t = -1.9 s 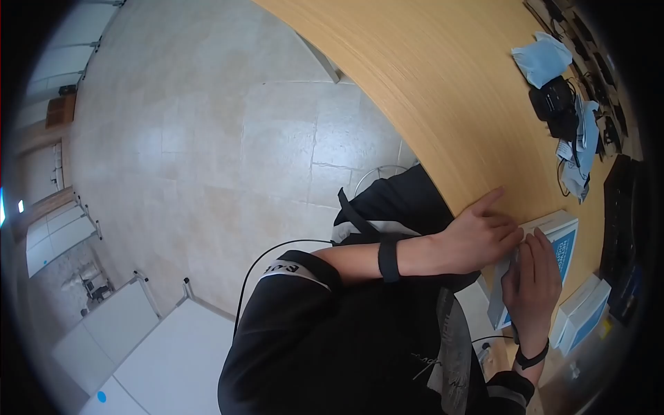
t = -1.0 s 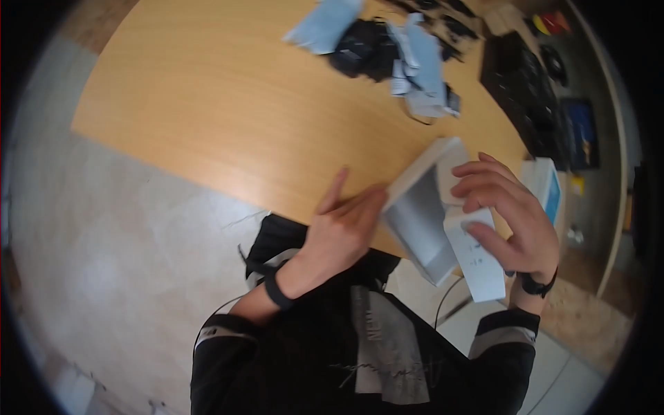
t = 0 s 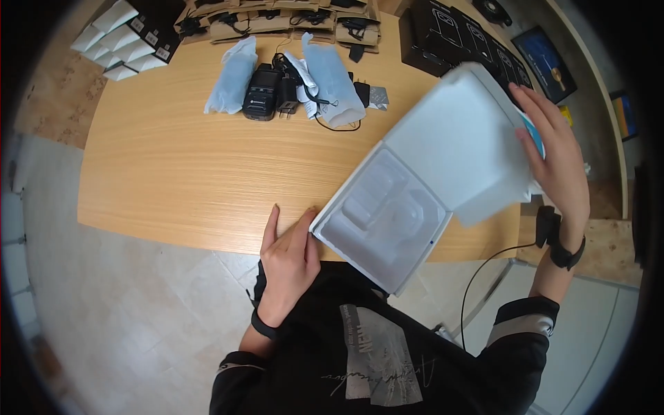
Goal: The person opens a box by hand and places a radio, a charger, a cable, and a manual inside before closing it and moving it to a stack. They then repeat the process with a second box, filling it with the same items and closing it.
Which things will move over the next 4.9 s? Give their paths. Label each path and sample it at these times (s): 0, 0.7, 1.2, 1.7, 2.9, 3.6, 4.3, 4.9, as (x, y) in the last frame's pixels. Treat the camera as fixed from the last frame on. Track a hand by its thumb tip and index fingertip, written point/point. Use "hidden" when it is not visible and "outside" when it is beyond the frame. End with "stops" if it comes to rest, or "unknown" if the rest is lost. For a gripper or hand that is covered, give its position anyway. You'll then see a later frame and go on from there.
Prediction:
white and teal radio box: (384, 216) (391, 216) (429, 189) stops
radio in pale blue plastic sleeve: (232, 78) (232, 78) (232, 78) (235, 74) (429, 168) (418, 185) stops
left hand: (306, 235)/(313, 211) (355, 267)/(357, 240) (365, 208)/(364, 181) (261, 68)/(222, 67) (440, 175)/(427, 145) (425, 164)/(428, 158) (415, 207)/(430, 163) (409, 207)/(437, 164)
right hand: (521, 138)/(516, 89) (495, 174)/(506, 153) (460, 238)/(468, 218) (456, 239)/(463, 217) stops

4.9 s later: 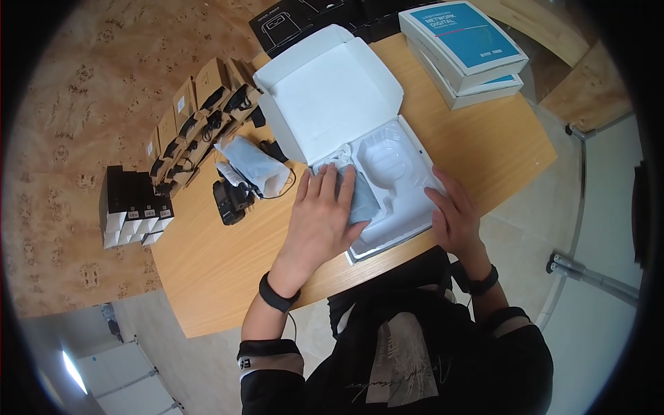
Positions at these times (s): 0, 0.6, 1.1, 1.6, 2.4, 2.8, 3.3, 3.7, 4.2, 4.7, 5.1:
radio in pale blue plastic sleeve: (357, 194) (355, 193) (354, 193) (355, 189) (354, 196) (355, 192) (339, 183) (343, 193) stops
black handheld radio: (227, 203) (227, 203) (227, 203) (227, 203) (227, 203) (227, 203) (227, 203) (227, 203) (220, 201) (212, 235) (204, 239)
black charger with coiled cable: (241, 194) (241, 194) (241, 194) (241, 194) (241, 194) (241, 194) (241, 194) (241, 194) (241, 194) (241, 194) (225, 176)
left hand: (361, 219)/(351, 166) (359, 221)/(348, 164) (358, 219)/(350, 164) (370, 206)/(352, 157) (361, 221)/(344, 167) (367, 220)/(353, 167) (377, 245)/(353, 198) (261, 236)/(241, 214) (252, 212)/(224, 178) (231, 239)/(214, 218) (259, 201)/(239, 172)
right hand: (437, 208)/(431, 190) (436, 209)/(432, 191) (435, 209)/(430, 193) (435, 209)/(431, 192) (435, 208)/(430, 191) (434, 209)/(429, 191) (432, 210)/(427, 192) (389, 215)/(369, 188) (354, 205)/(327, 178) (437, 159)/(429, 139) (451, 167)/(438, 159)

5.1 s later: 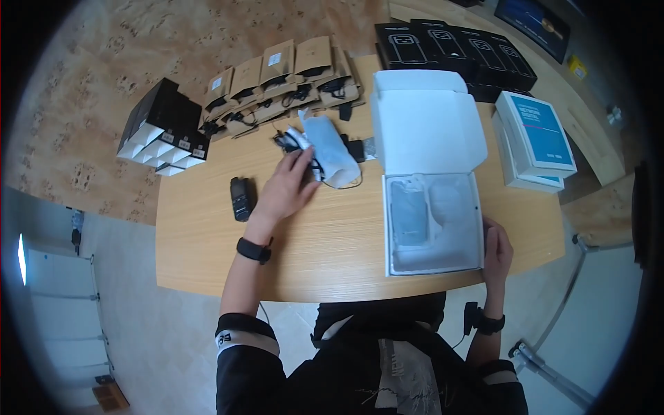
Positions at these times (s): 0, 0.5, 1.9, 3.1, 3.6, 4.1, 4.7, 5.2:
black charger with coiled cable: (292, 147) (266, 171) (456, 178) (456, 206) (451, 209) stops
folded white paper manual: (300, 139) (300, 139) (300, 139) (300, 139) (287, 135) (266, 121) (441, 260) (438, 260)
left hand: (318, 187)/(314, 150) (267, 183)/(265, 170) (465, 186)/(467, 170) (445, 209)/(456, 196) (294, 142)/(283, 139) (263, 134)/(262, 139) (416, 266)/(437, 238) (419, 293)/(429, 263)

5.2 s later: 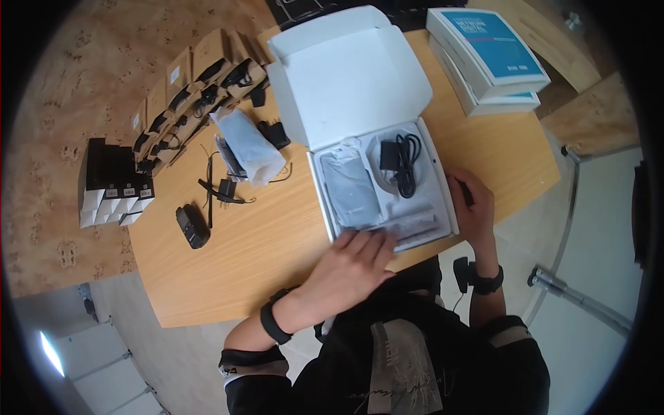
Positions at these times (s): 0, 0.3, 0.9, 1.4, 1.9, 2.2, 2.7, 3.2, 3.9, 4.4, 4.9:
white and teal radio box: (384, 184) (384, 184) (377, 193) (378, 186) (381, 190) (381, 190) (381, 190) (381, 190) (382, 190) (382, 194) (381, 199)
black strap with thin cord: (220, 194) (220, 194) (220, 194) (220, 194) (213, 200) (391, 263) (384, 243) (380, 245) (373, 250) stops
left hand: (388, 275)/(390, 240) (390, 284)/(399, 255) (366, 293)/(371, 266) (232, 257)/(226, 241) (212, 205)/(210, 198) (350, 268)/(351, 244) (377, 284)/(379, 247) (385, 296)/(381, 258) (338, 297)/(337, 271) (321, 209)/(302, 160) (311, 175)/(305, 154)
right hand: (454, 180)/(448, 171) (454, 178)/(448, 170) (448, 176)/(442, 154) (414, 215)/(402, 206) (477, 213)/(473, 204) (453, 243)/(460, 229) (399, 272)/(395, 264) (469, 167)/(463, 140) (434, 110)/(427, 81) (450, 170)/(443, 157) (449, 183)/(450, 153)

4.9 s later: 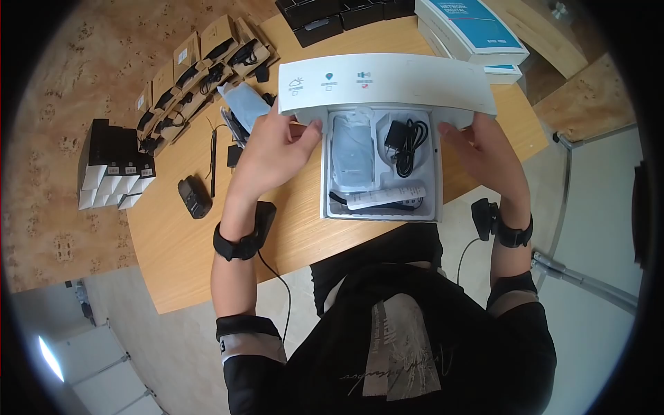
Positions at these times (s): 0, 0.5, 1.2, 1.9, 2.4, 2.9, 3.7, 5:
white and teal radio box: (381, 154) (382, 162) (380, 161) (380, 159) (379, 153) (365, 192) (210, 297) (135, 247)
left hand: (318, 122)/(312, 107) (327, 174)/(329, 130) (334, 219)/(315, 185) (327, 214)/(318, 191) (329, 214)/(328, 196) (333, 252)/(322, 236) (251, 320)/(223, 300) (153, 240)/(135, 242)
right hand: (443, 125)/(441, 101) (436, 177)/(433, 120) (427, 220)/(444, 187) (425, 210)/(438, 193) (431, 199)/(440, 178) (433, 227)/(438, 193) (283, 281)/(267, 227) (298, 233)/(284, 197)

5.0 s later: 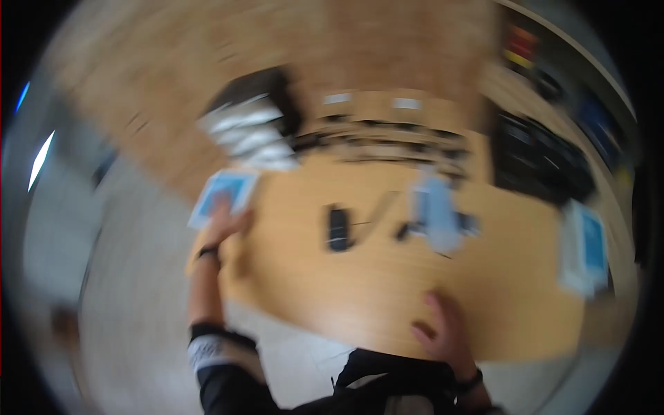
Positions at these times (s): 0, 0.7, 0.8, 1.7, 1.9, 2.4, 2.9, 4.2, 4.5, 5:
white and teal radio box: (587, 244) (585, 245) (578, 243) (595, 258) (548, 291) (483, 319) (489, 315) (493, 314) (490, 308) (498, 309)
white and teal radio box: (571, 270) (571, 270) (571, 270) (566, 267) (597, 272) (577, 262) stops
left hand: (248, 212)/(225, 194) (317, 285)/(310, 253) (359, 320)/(354, 284) (552, 289)/(549, 262) (537, 303)/(543, 264) (457, 365)/(472, 331) (457, 355)/(457, 299) (438, 348)/(449, 322) (437, 346)/(448, 323) (445, 341)/(455, 317)
right hand: (415, 328)/(430, 297) (596, 272)/(595, 277) (587, 276)/(588, 280) (603, 301)/(602, 291) (560, 326)/(564, 315) (555, 287)/(574, 266) (520, 318)/(530, 299) (455, 353)/(455, 336) (451, 353)/(452, 338) (455, 344)/(458, 337)

